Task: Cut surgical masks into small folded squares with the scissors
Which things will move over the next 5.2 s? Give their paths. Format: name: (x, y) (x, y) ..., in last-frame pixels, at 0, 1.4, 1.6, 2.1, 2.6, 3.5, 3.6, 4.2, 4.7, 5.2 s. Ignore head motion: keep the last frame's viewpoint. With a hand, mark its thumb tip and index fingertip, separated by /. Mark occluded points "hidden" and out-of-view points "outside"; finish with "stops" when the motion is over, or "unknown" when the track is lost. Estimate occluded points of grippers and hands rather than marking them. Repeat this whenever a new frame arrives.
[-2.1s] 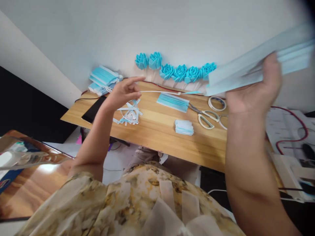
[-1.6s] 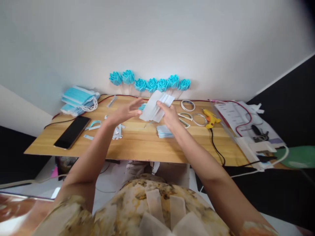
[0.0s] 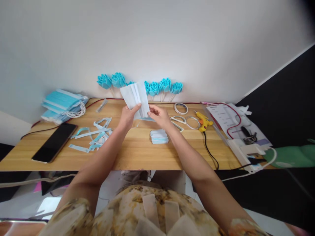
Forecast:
blue and white trimmed surgical mask: (136, 99) (129, 96) (128, 94) (126, 97) (125, 96) (131, 98) stops
white-handled scissors: (175, 121) (175, 121) (175, 121) (173, 121) (163, 120) (155, 120) stops
left hand: (142, 103)/(140, 103) (135, 100)/(134, 98) (134, 99)/(133, 98) (130, 97)/(130, 96) (135, 100)/(130, 95) (142, 103)/(137, 101) stops
right hand: (147, 113)/(144, 107) (167, 104)/(162, 100) (174, 117)/(172, 113) (176, 122)/(173, 115) (164, 120)/(154, 120) (153, 122)/(147, 117) stops

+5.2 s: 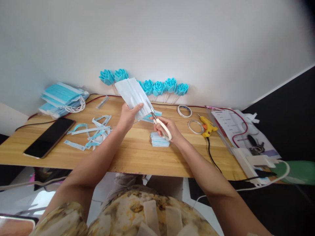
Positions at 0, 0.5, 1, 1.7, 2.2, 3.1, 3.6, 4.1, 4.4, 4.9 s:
blue and white trimmed surgical mask: (134, 98) (136, 97) (137, 98) (138, 99) (138, 99) (139, 100) (134, 99) (140, 102) stops
left hand: (144, 103)/(140, 100) (149, 107)/(144, 103) (149, 108)/(145, 104) (150, 108)/(146, 104) (150, 108)/(145, 105) (148, 106)/(141, 103) (143, 103)/(135, 100) (149, 108)/(141, 102) (151, 109)/(143, 104) (151, 109)/(144, 104)
right hand: (153, 124)/(149, 119) (154, 124)/(150, 119) (153, 124)/(150, 119) (153, 123)/(155, 124) (153, 123)/(153, 122) (151, 125)/(154, 125) (151, 125)/(154, 117) (151, 124)/(156, 107) stops

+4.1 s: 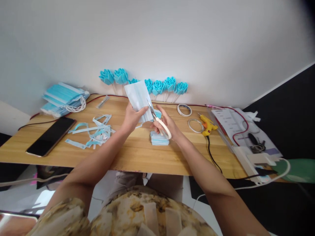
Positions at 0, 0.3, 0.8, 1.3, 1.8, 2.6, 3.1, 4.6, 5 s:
blue and white trimmed surgical mask: (139, 101) (141, 103) (141, 102) (140, 102) (140, 102) (143, 108) (142, 108) (145, 114) (145, 114)
left hand: (148, 107)/(140, 102) (151, 108)/(143, 103) (150, 108)/(143, 103) (150, 108)/(142, 102) (147, 105)/(140, 101) (150, 108)/(141, 102) (150, 108)/(141, 102) (150, 108)/(141, 94) (150, 107)/(141, 94)

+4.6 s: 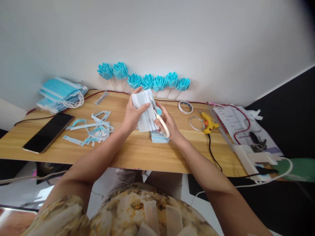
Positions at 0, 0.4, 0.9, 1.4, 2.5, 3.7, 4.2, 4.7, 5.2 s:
blue and white trimmed surgical mask: (145, 110) (145, 110) (144, 112) (146, 115) (144, 116) (146, 119) (129, 103) (127, 107) (127, 107)
white-handled scissors: (158, 117) (158, 117) (157, 117) (159, 116) (157, 117) (158, 116) (171, 112) (176, 121) (172, 122)
left hand: (151, 104)/(141, 89) (151, 103)/(141, 89) (150, 100)/(145, 102) (153, 104)/(148, 105) (150, 100)/(144, 102) (152, 104)/(146, 106) (129, 90)/(120, 82) (154, 112)/(155, 113) (94, 117)/(92, 116)
right hand: (152, 119)/(155, 103) (151, 119)/(155, 103) (150, 120)/(152, 103) (152, 119)/(154, 102) (150, 120)/(153, 103) (152, 119)/(154, 102) (170, 108)/(161, 107) (176, 113)/(163, 116) (170, 113)/(160, 115)

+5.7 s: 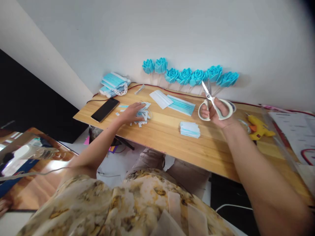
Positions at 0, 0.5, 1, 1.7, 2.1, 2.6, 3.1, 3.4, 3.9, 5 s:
blue and white trimmed surgical mask: (161, 99) (161, 99) (161, 99) (159, 96) (174, 82) (186, 96) (186, 93) (184, 95) (203, 88) (190, 108)
white-handled scissors: (213, 102) (218, 111) (221, 107) (214, 118) (229, 119) stops
pile of mask edge scraps and ear loops: (137, 114) (142, 117) (144, 118) (140, 114) stops
left hand: (144, 120)/(146, 106) (125, 107)/(124, 101) (154, 112)/(155, 105) (164, 103)/(166, 104) (171, 72)/(168, 74) (181, 81)/(188, 86) (181, 80)/(176, 88) (177, 82)/(178, 85) (177, 84)/(179, 90) (193, 96)/(187, 102)
right hand: (213, 98)/(206, 102) (217, 107)/(209, 110) (215, 111)/(224, 100) (212, 120)/(212, 116) (199, 99)/(204, 81) (201, 81)/(202, 97) (206, 79)/(203, 94) (205, 79)/(202, 94) (219, 80)/(209, 92) (206, 97)/(194, 101)

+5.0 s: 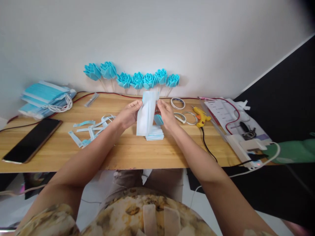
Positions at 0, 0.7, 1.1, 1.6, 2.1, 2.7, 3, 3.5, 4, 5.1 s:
blue and white trimmed surgical mask: (147, 113) (146, 109) (144, 112) (152, 99) (154, 101) (145, 106) (148, 106) (150, 109) (150, 110) (129, 92)
left hand: (145, 101)/(143, 107) (140, 97)/(137, 102) (148, 104)/(147, 103) (144, 106)/(139, 106) (132, 90)/(141, 106) (148, 109)/(146, 98) (144, 103)/(141, 91) (147, 106)/(148, 96) (150, 116)/(147, 115) (140, 98)/(138, 95)
right hand: (157, 100)/(151, 104) (162, 96)/(158, 102) (155, 102)/(154, 104) (170, 93)/(168, 96) (168, 96)/(163, 94) (158, 101)/(151, 94) (152, 105)/(152, 102) (156, 102)/(156, 109) (157, 100)/(158, 107) (150, 107)/(149, 95)

